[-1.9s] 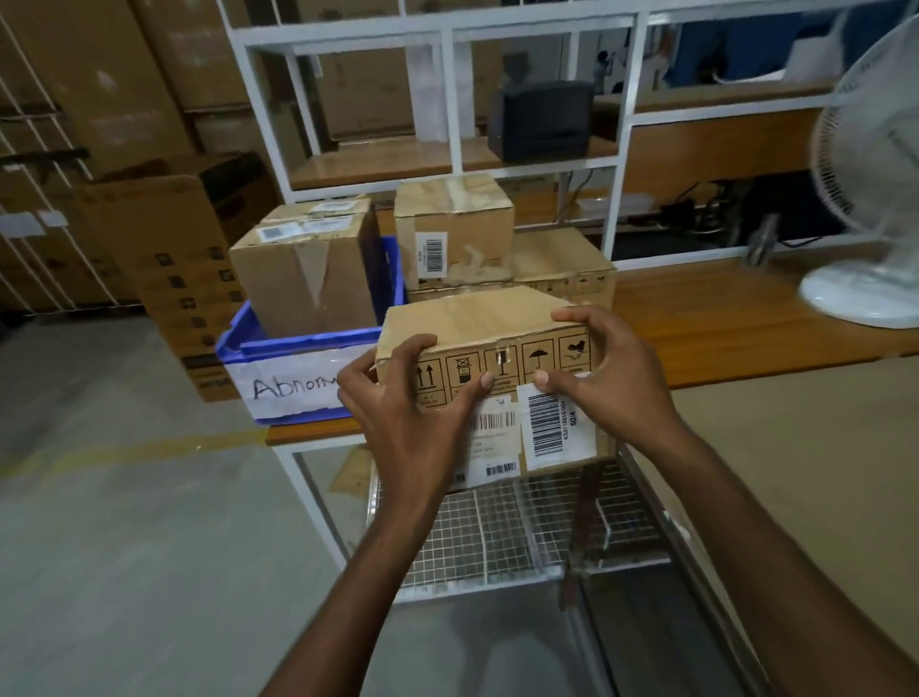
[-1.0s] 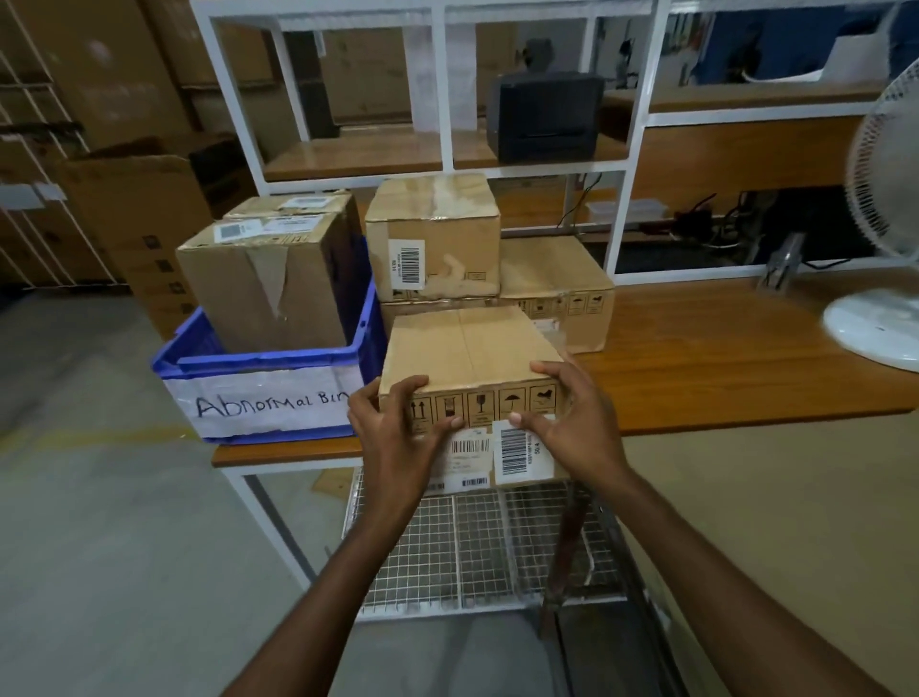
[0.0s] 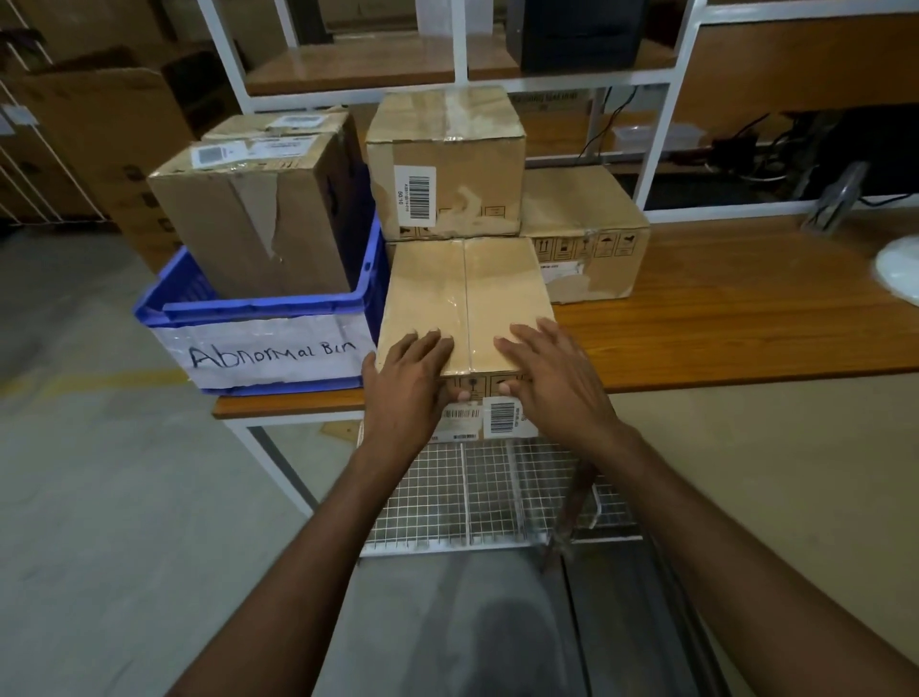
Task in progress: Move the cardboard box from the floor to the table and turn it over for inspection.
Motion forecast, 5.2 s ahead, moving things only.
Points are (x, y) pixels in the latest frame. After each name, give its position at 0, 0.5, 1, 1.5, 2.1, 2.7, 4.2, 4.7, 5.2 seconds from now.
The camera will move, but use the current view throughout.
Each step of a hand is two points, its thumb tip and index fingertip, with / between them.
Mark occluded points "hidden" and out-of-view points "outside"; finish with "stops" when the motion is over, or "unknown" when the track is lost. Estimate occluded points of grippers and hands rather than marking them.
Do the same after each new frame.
brown PICO cardboard box with barcode labels: (467, 338) (467, 346) (477, 312) (469, 310) (475, 301) (478, 328) (467, 345) (471, 354) (483, 318)
left hand: (465, 387)/(446, 334) (432, 381)/(371, 327) (466, 314)/(417, 244) (472, 339)/(446, 249) (427, 340)/(394, 268) (424, 275)/(348, 214) (465, 416)/(439, 320) (458, 416)/(399, 355) (423, 218)/(394, 198)
right hand: (501, 379)/(500, 333) (528, 369)/(556, 308) (507, 301)/(547, 228) (484, 340)/(498, 245) (518, 335)/(569, 257) (539, 285)/(603, 217) (486, 333)/(487, 309) (506, 399)/(532, 345) (527, 233)/(549, 214)

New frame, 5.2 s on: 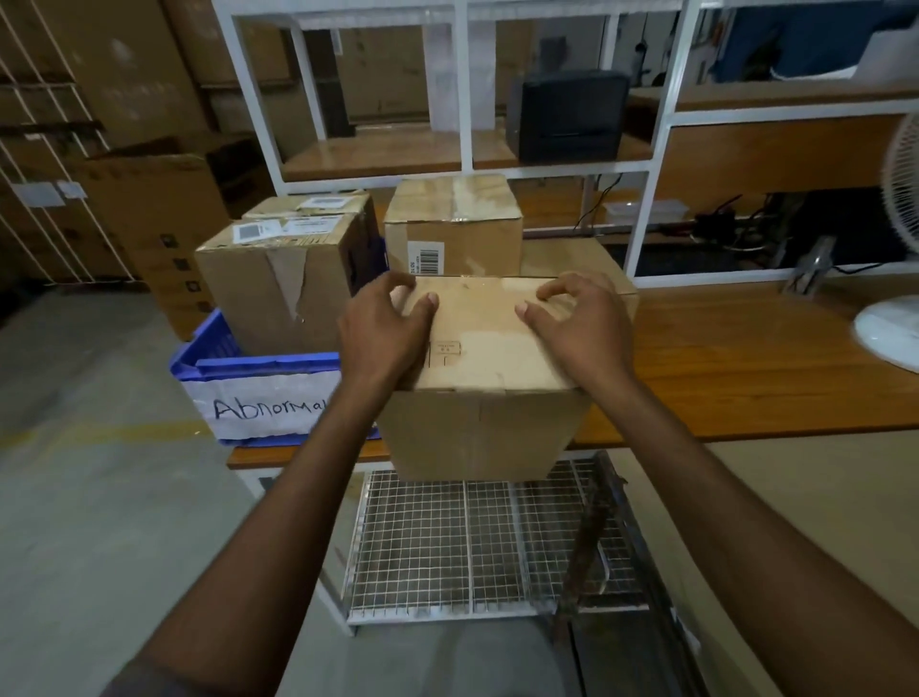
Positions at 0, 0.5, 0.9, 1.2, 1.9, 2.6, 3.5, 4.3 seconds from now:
brown PICO cardboard box with barcode labels: (485, 374) (465, 365) (464, 367) (466, 368) (474, 374) (508, 411) (490, 409) (490, 411)
left hand: (434, 289)/(410, 272) (469, 377)/(448, 292) (465, 361)/(442, 298) (461, 368)/(420, 317) (410, 335)/(365, 378) (506, 420)/(447, 362) (479, 399)/(464, 395) (480, 414)/(430, 351)
right hand: (523, 301)/(542, 285) (476, 333)/(490, 303) (468, 351)/(481, 301) (465, 356)/(484, 310) (422, 317)/(447, 260) (516, 427)/(594, 354) (493, 409)/(492, 374) (487, 392)/(516, 321)

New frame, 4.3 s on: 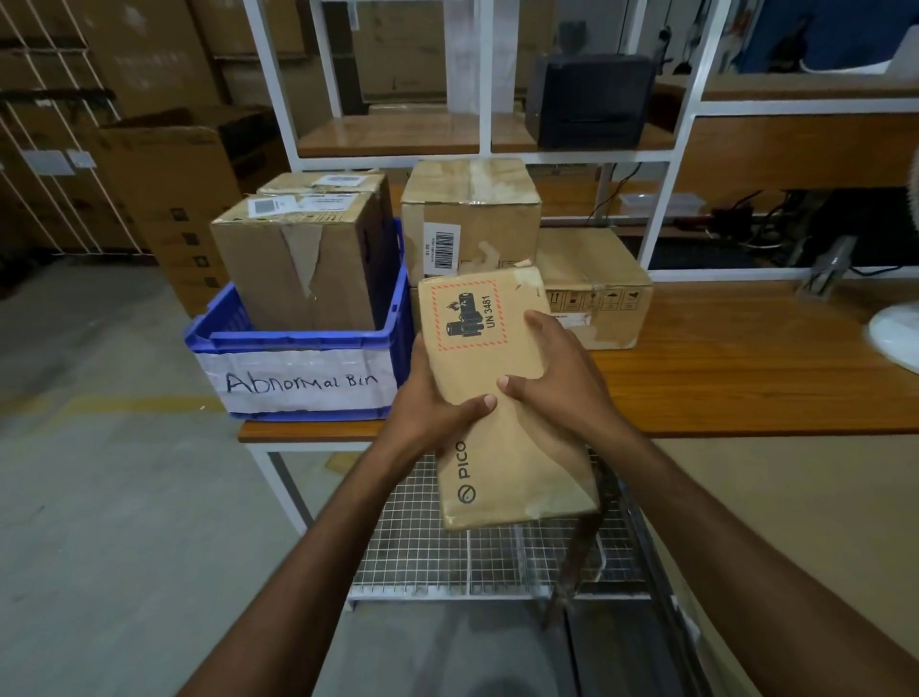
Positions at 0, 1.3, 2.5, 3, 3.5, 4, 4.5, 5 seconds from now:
brown PICO cardboard box with barcode labels: (503, 395) (489, 365) (499, 324) (503, 410) (476, 398) (480, 398) (483, 393) (538, 382)
left hand: (493, 397)/(445, 333) (451, 291)/(453, 300) (485, 338)/(409, 226) (482, 425)/(443, 332) (482, 401)/(470, 371) (481, 427)/(439, 324) (413, 347)/(420, 339) (522, 369)/(512, 338)
right hand: (500, 376)/(532, 306) (508, 312)/(504, 292) (495, 323)/(565, 225) (515, 452)/(573, 327) (500, 416)/(491, 386) (462, 347)/(462, 312) (450, 343)/(476, 302) (517, 363)/(577, 311)

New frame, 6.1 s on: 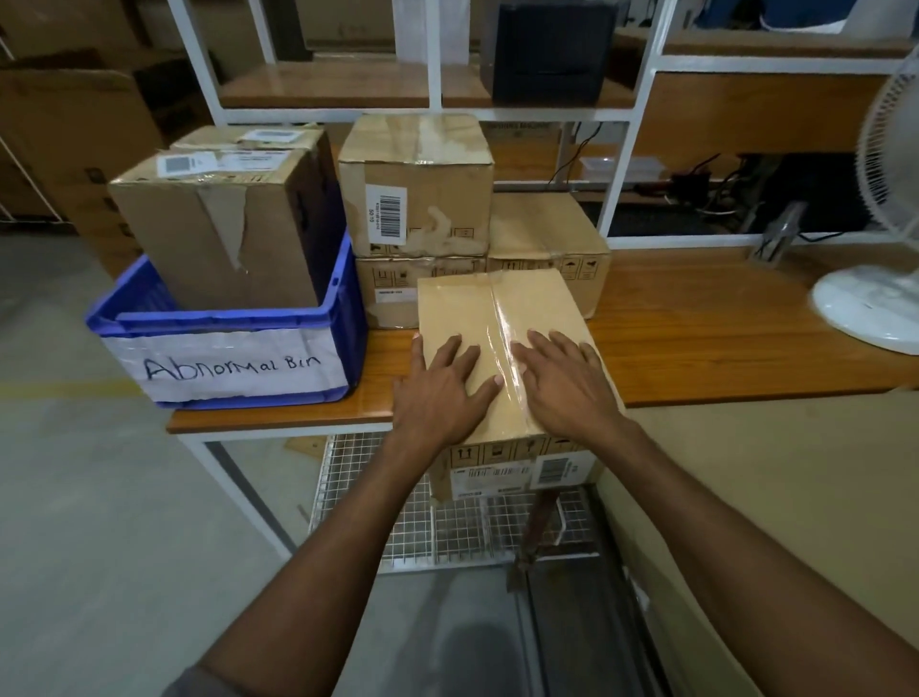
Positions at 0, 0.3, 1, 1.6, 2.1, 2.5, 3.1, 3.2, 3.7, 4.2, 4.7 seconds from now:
brown PICO cardboard box with barcode labels: (513, 381) (514, 380) (481, 371) (476, 371) (498, 338) (580, 269) (624, 199) (612, 198) (579, 189) (569, 178) (564, 175)
left hand: (500, 375)/(474, 342) (498, 389)/(449, 338) (419, 314)/(372, 276) (432, 333)/(380, 266) (440, 333)/(380, 253) (518, 296)/(463, 225) (585, 240)/(545, 191) (576, 236)/(541, 191) (542, 212)/(529, 174) (534, 198)/(516, 152) (527, 202)/(510, 149)
right hand: (526, 364)/(516, 338) (529, 368)/(549, 335) (539, 353)/(570, 268) (515, 330)/(558, 277) (552, 355)/(609, 249) (635, 331)/(703, 223) (662, 257)/(709, 176) (650, 255)/(694, 181) (612, 237)/(646, 169) (600, 220)/(626, 154) (594, 216)/(618, 152)

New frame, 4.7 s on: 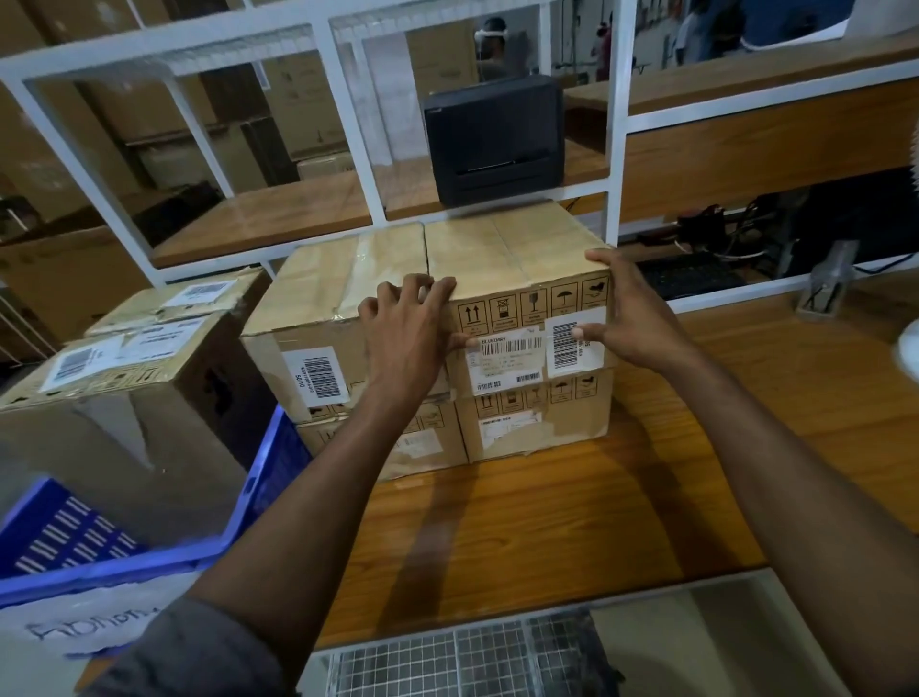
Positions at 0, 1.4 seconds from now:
left hand: (479, 337)/(447, 277) (443, 351)/(413, 272)
right hand: (572, 335)/(587, 254) (548, 330)/(566, 253)

